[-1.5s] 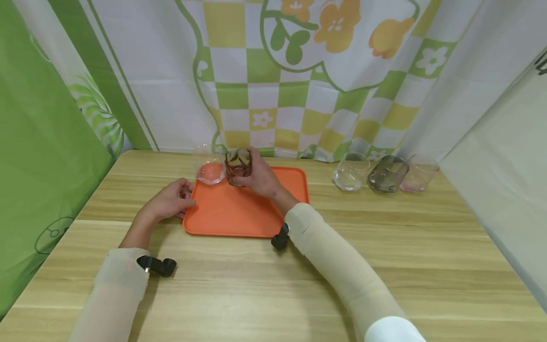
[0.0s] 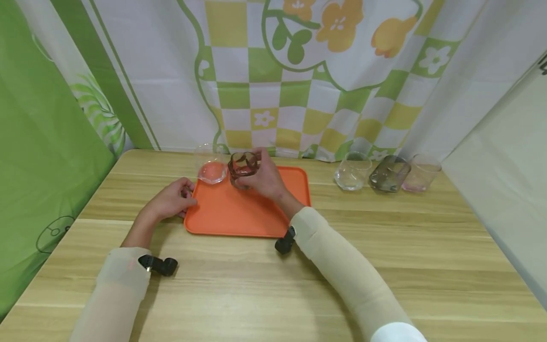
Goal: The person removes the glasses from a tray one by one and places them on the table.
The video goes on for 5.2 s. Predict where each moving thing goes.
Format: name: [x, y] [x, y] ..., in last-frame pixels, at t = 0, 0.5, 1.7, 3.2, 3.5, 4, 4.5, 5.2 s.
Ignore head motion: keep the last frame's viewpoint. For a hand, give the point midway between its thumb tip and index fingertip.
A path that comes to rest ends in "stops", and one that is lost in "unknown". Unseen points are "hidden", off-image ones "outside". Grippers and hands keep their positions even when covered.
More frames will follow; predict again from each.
smoky twisted glass: [244, 169] [258, 168] [337, 186] [417, 202] stops
right hand: [248, 166] [263, 164] [341, 184] [421, 195] [422, 194] [422, 195] [423, 195] [428, 188]

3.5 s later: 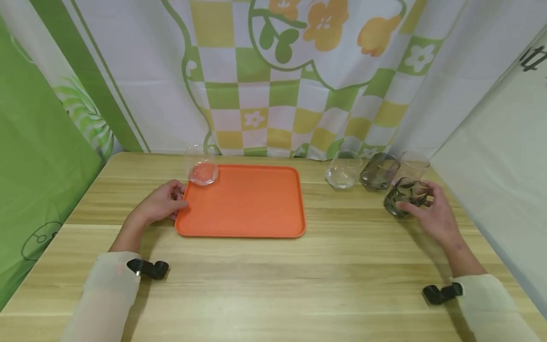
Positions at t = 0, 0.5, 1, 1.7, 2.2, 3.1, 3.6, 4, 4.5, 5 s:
right hand: [411, 191] [412, 192] [412, 191] [417, 184] [376, 184] [298, 184] [264, 182] [238, 178] [226, 172] [212, 166]

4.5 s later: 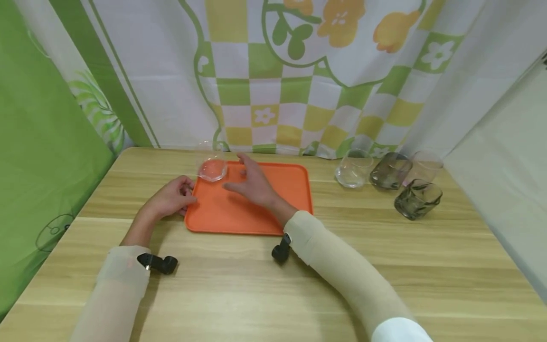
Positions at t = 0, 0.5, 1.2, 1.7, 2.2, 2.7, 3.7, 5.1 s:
clear faceted glass with gold rim: [211, 161] [211, 161] [210, 161] [210, 161] [211, 162] [225, 163] [317, 176] [376, 195]
right hand: [235, 168] [222, 163] [216, 159] [216, 160] [218, 161] [231, 164] [321, 179] [382, 196]

